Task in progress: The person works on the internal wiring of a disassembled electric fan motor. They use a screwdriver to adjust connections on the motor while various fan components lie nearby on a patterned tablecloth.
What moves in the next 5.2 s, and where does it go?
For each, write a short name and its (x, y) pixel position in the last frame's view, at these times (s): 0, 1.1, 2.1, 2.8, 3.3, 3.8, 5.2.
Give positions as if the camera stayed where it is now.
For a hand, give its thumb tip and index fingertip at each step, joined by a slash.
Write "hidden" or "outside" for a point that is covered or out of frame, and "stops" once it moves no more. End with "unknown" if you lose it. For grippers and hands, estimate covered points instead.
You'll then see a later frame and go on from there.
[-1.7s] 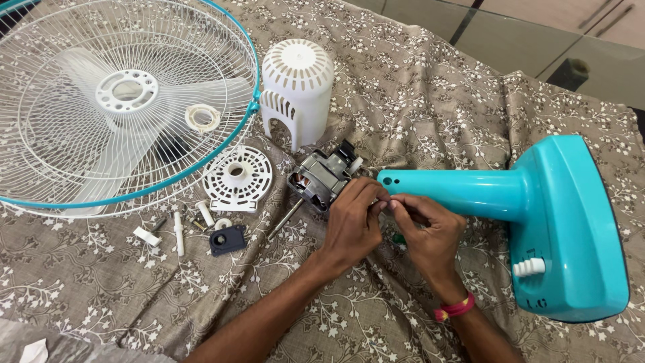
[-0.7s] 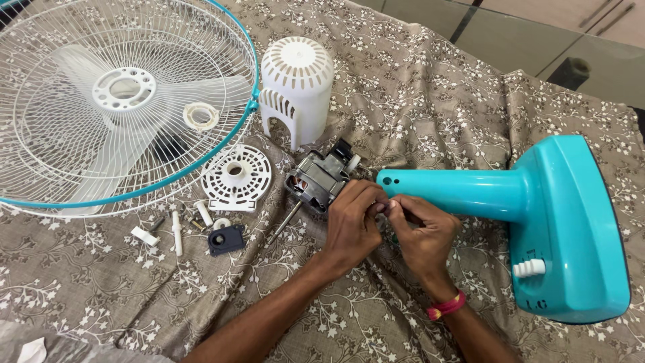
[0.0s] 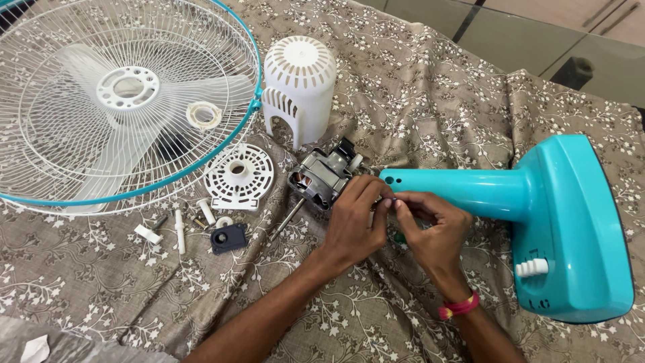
right hand: (399, 202)/(397, 193) (395, 203)/(394, 197) (393, 209)/(395, 199) (400, 204)/(417, 202) (408, 200)/(413, 196) (396, 201)/(397, 190) (400, 200)/(397, 191)

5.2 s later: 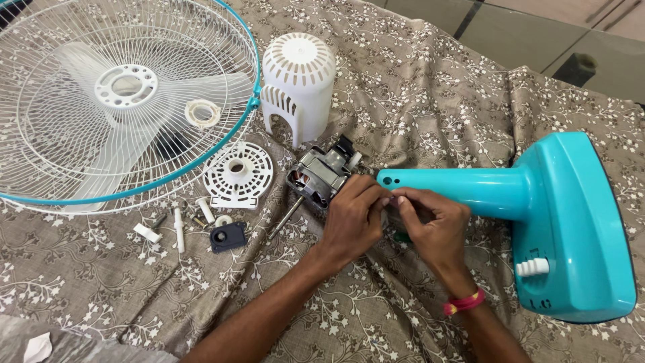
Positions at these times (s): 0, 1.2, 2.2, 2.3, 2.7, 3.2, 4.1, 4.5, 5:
green-handled screwdriver: (401, 237) (401, 237) (401, 237) (401, 237) (401, 237) (401, 237) (412, 209) (429, 194) (422, 187)
left hand: (381, 200)/(384, 197) (378, 205)/(389, 199) (383, 205)/(386, 200) (385, 204)/(386, 198) (391, 204)/(394, 198) (379, 207)/(381, 190) (368, 202)/(380, 188) (372, 214)/(378, 188) (368, 215)/(373, 186)
right hand: (402, 198)/(398, 189) (398, 202)/(398, 192) (397, 213)/(399, 206) (396, 213)/(395, 206) (404, 203)/(403, 198) (400, 214)/(398, 206) (415, 216)/(402, 198) (433, 185)/(439, 166) (416, 185)/(424, 175)

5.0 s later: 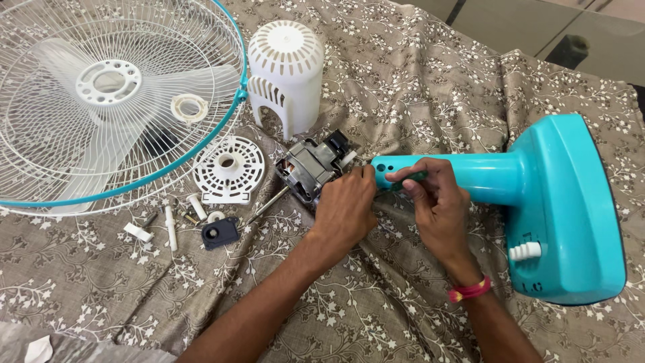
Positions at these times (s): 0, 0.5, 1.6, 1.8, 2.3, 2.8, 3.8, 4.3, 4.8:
green-handled screwdriver: (411, 179) (411, 179) (383, 171) (383, 172) (381, 180) (382, 177) (379, 179) (378, 170) (377, 162)
left hand: (360, 209)/(364, 180) (359, 205)/(363, 184) (358, 215)/(363, 182) (358, 208)/(364, 179) (354, 206)/(359, 184) (370, 196)/(368, 184) (381, 192)/(371, 192) (368, 193)/(367, 187) (361, 197)/(362, 178)
right hand: (406, 177)/(414, 167) (403, 177)/(420, 165) (369, 176)/(382, 156) (372, 176)/(380, 156) (369, 183)/(374, 169) (370, 182)/(376, 164) (393, 87)/(361, 28) (318, 135)/(317, 122) (343, 137)/(341, 135)

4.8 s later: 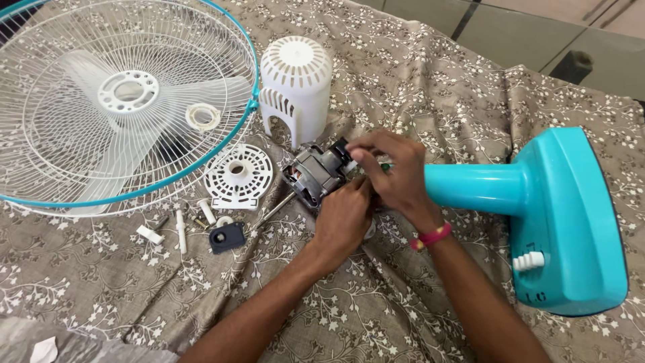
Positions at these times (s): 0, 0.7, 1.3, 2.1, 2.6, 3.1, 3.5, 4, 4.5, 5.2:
green-handled screwdriver: (384, 169) (413, 204) (413, 208) (423, 218) (426, 215) (421, 212) (420, 210) (415, 210) (413, 209) (421, 210)
left hand: (368, 203)/(369, 185) (367, 199)/(373, 186) (380, 205)/(386, 199) (383, 205)/(389, 198) (378, 204)/(387, 199) (375, 200)/(386, 200) (374, 202)/(382, 202) stops
right hand: (351, 145)/(350, 143) (395, 203)/(399, 197) (394, 209)/(392, 203) (398, 206)/(398, 195) (396, 205)/(396, 196) (395, 206)/(394, 201) (393, 201)/(391, 195) (390, 202)/(390, 197) (391, 198)/(387, 194) (392, 202)/(390, 195)

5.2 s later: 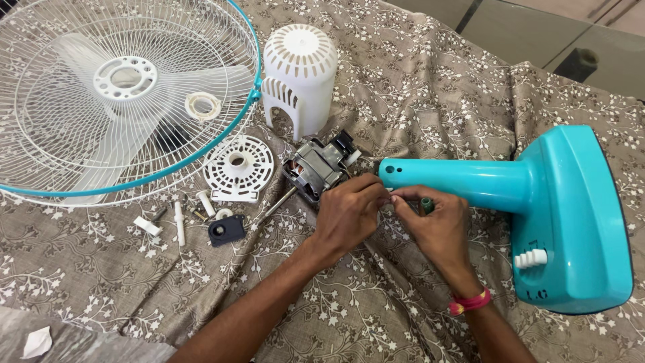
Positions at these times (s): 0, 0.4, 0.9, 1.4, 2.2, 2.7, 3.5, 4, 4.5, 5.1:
left hand: (378, 197)/(384, 198) (381, 199)/(385, 198) (374, 203)/(389, 199) (384, 195)/(385, 195) (389, 204)/(385, 196) (377, 204)/(385, 197) (388, 209)/(384, 204) (381, 193)/(386, 187) (388, 201)/(387, 195) (385, 201)/(389, 195)
right hand: (397, 198)/(395, 190) (396, 200)/(398, 193) (390, 201)/(391, 195) (399, 203)/(397, 193) (401, 200)/(400, 193) (400, 203)/(399, 196) (396, 202)/(391, 201) (408, 195)/(401, 190) (398, 203)/(406, 193) (396, 205)/(409, 184)

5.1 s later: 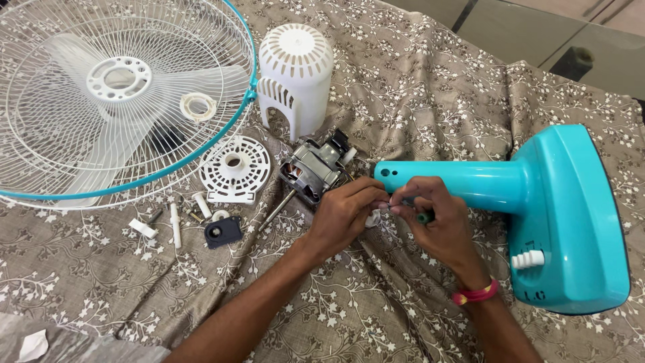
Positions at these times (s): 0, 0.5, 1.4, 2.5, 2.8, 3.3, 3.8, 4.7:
green-handled screwdriver: (423, 217) (419, 225) (415, 227) (415, 222) (413, 224) (405, 225) (406, 228) (414, 234)
right hand: (393, 206)/(406, 186) (392, 203)/(409, 200) (393, 200)/(408, 201) (390, 201)/(413, 196) (390, 201)/(410, 199) (391, 201)/(408, 203) (389, 207)/(404, 206) (395, 215)/(411, 217)

